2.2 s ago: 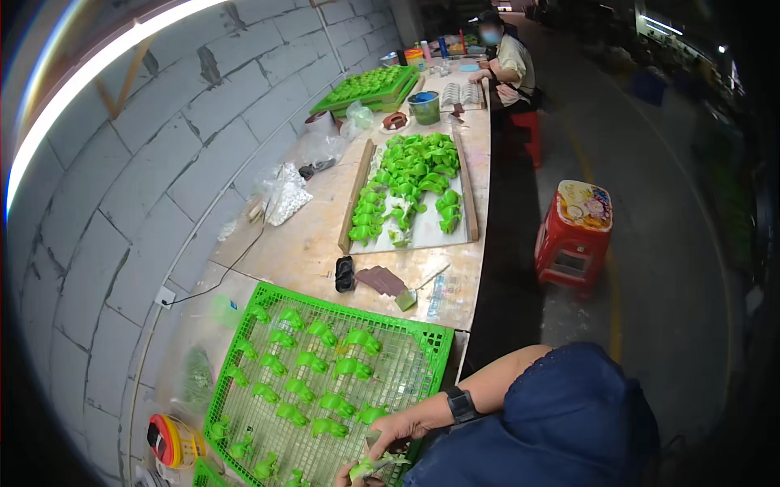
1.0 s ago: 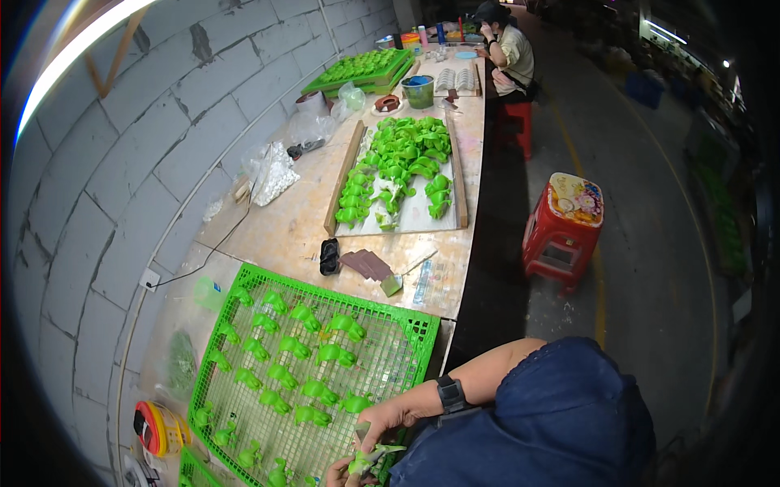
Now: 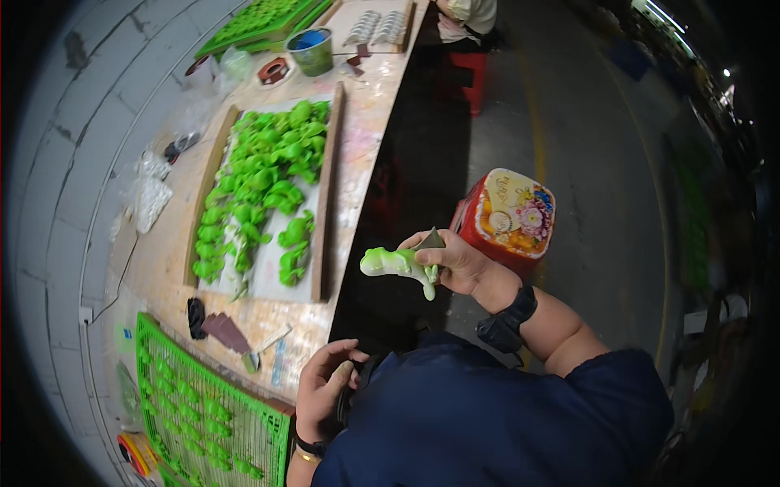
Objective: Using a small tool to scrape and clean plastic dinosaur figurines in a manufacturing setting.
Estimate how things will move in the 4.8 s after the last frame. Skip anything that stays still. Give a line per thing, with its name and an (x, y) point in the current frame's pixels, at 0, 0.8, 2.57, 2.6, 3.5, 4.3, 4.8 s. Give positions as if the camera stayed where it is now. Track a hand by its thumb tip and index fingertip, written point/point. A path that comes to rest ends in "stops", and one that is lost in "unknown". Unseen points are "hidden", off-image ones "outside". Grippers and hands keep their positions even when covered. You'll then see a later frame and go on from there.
green dinosaur figurine with white underside: (397, 264) (436, 40) outside stops
small folded sandpaper piece: (430, 242) (459, 89) (442, 1) (440, 1) (442, 2) hidden hidden
left hand: (351, 364)/(353, 342) (420, 91)/(420, 86) outside stops
right hand: (420, 258)/(402, 251) (448, 91)/(440, 95) outside/(431, 4) outside/(430, 4) (437, 0)/(432, 6) outside (441, 4)/(436, 9)

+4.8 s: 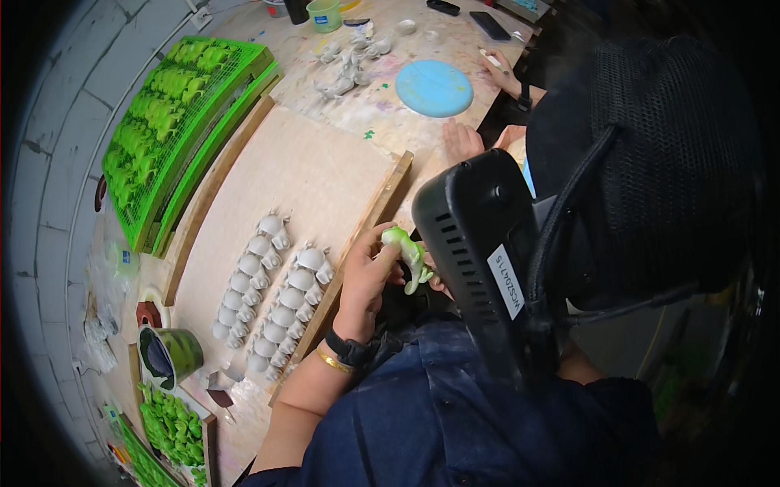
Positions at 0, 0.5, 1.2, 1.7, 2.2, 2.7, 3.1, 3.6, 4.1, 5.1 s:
green dinosaur figurine with white underside: (408, 252) (407, 250) (386, 247) (366, 248) (438, 128) stops
small folded sandpaper piece: hidden (442, 248) hidden hidden (414, 261) (420, 262) (419, 261) (425, 256) (424, 254) (396, 246)
left hand: (397, 242)/(397, 225) (393, 246)/(392, 223) (381, 250)/(380, 223) (369, 262)/(357, 232) (365, 244)/(366, 227) (373, 243)/(375, 232) (378, 243)/(378, 232) (383, 239)/(384, 230) (380, 237)/(382, 228) (404, 268)/(409, 252)
right hand: (436, 253)/(423, 246) (429, 254)/(417, 247) (420, 256)/(393, 256) (391, 259)/(374, 269) (405, 250)/(393, 258) (404, 258)/(397, 261) (404, 257)/(397, 262) (407, 253)/(402, 259) (407, 250)/(400, 255) (376, 256)/(369, 246)

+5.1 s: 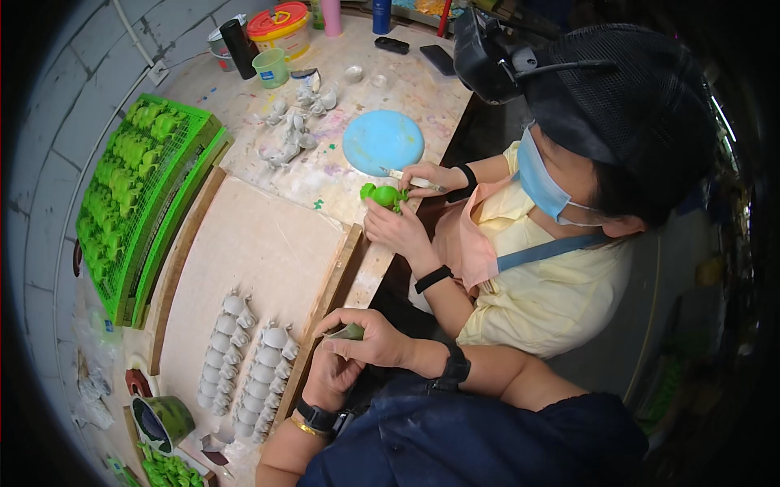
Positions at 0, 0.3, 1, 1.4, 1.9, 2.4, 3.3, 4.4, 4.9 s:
green dinosaur figurine with white underside: (385, 196) (385, 196) (385, 196) (385, 196) (385, 196) (385, 196) (349, 228) (251, 457) outside
small folded sandpaper piece: (347, 332) (344, 338) (365, 333) (365, 342) (405, 292) (414, 304) (424, 314) (288, 423) outside
left hand: (360, 348)/(364, 331) (360, 361)/(359, 340) (344, 335)/(350, 327) (341, 343)/(346, 334) (347, 347)/(350, 336) (324, 298)/(322, 281) (333, 235)/(323, 223) (253, 465)/(242, 448) outside
right hand: (329, 345)/(322, 334) (327, 353)/(317, 341) (349, 344)/(345, 336) (347, 359)/(347, 354) (375, 303)/(387, 295) (388, 306)/(391, 299) (401, 319)/(402, 311) (274, 435)/(264, 424) outside

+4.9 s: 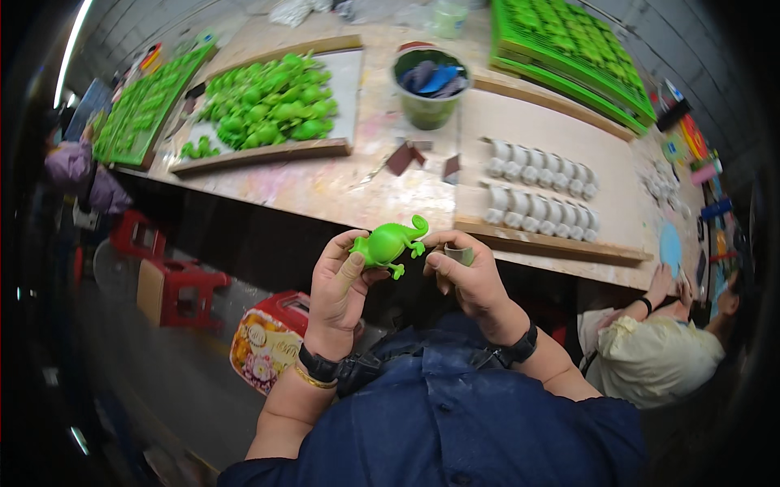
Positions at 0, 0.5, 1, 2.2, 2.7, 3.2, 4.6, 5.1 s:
green dinosaur figurine with white underside: (388, 245) (302, 232) (249, 202) (148, 185) (119, 190) (120, 177) (131, 141) (137, 130)
small folded sandpaper piece: (458, 257) (367, 203) (306, 167) (165, 167) (125, 182) (112, 175) (122, 135) (127, 120)
left hand: (361, 254)/(365, 234) (294, 247)/(276, 226) (246, 213)/(226, 193) (141, 190)/(132, 179) (112, 197)/(105, 187) (114, 182)/(109, 174) (119, 136)/(124, 129) (116, 141)/(119, 132)
right hand: (433, 258)/(427, 243) (342, 218)/(335, 205) (286, 184)/(282, 171) (158, 179)/(160, 173) (121, 191)/(123, 186) (113, 180)/(108, 166) (124, 138)/(120, 128) (124, 126)/(127, 123)

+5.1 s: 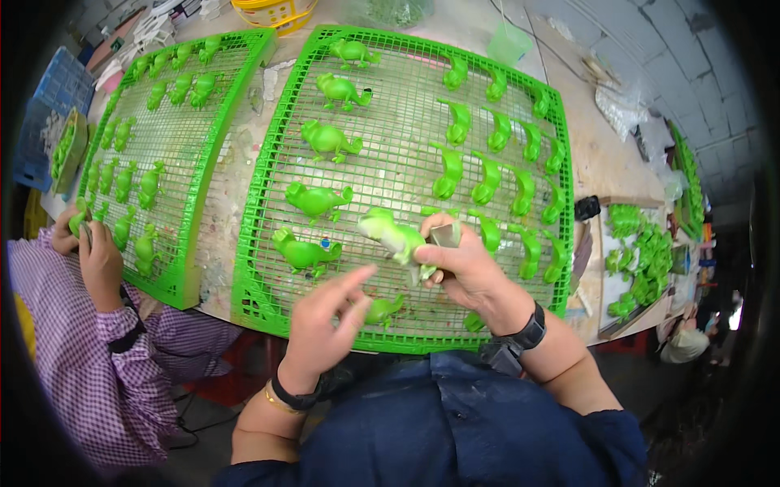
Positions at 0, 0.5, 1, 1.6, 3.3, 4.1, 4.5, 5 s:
green dinosaur figurine with white underside: (395, 236) (401, 247) (380, 258) (392, 251) stops
small folded sandpaper piece: (446, 236) (440, 248) (408, 261) (485, 264) (532, 309) (502, 308) (490, 307) (517, 308)
green dinosaur figurine: (474, 320) (474, 320) (474, 320) (474, 320) (474, 320) (480, 303) (477, 308) (482, 320)
left hand: (362, 302)/(361, 264) (379, 305)/(383, 261) (310, 294)/(310, 273) (312, 296)/(313, 277) (372, 326)/(387, 295) (415, 332)/(419, 317) (431, 342)/(435, 325) (467, 323)/(462, 304)
right hand: (418, 254)/(418, 236) (422, 244)/(405, 239) (399, 273)/(400, 252) (463, 269)/(477, 248) (517, 313)/(524, 297) (489, 304)/(472, 296) (491, 310)/(478, 292) (497, 328)/(500, 287)

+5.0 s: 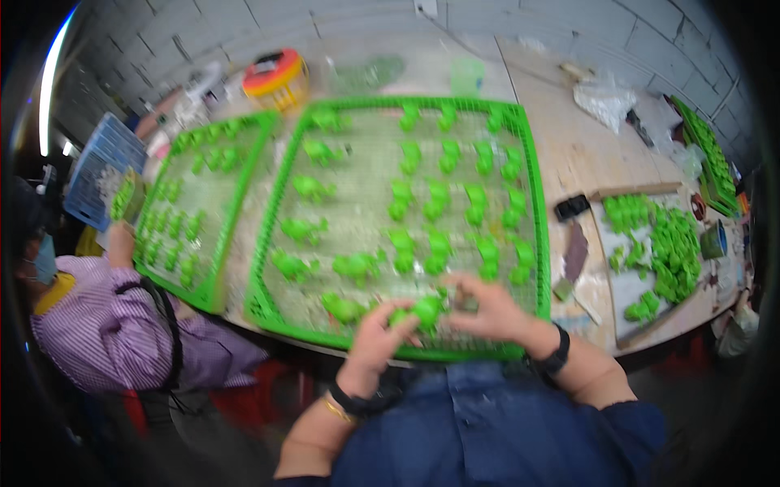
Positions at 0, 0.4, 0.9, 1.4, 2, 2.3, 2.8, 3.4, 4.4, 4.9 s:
small folded sandpaper piece: (463, 302) (481, 295) (480, 293) (493, 292) (460, 320) (458, 320) (457, 324) (458, 318) stops
left hand: (415, 318)/(415, 303) (425, 334)/(419, 299) (421, 340)/(423, 309) (420, 333)/(422, 301) (433, 337)/(431, 299) (434, 340)/(433, 303) (428, 338)/(434, 303) (437, 338)/(437, 300) stops
right hand: (443, 322)/(442, 282) (455, 311)/(453, 279) (460, 305)/(456, 290) (478, 292)/(476, 289) (444, 327)/(447, 320) (443, 328)/(449, 320) (440, 328)/(450, 321) (442, 321)/(451, 317) stops

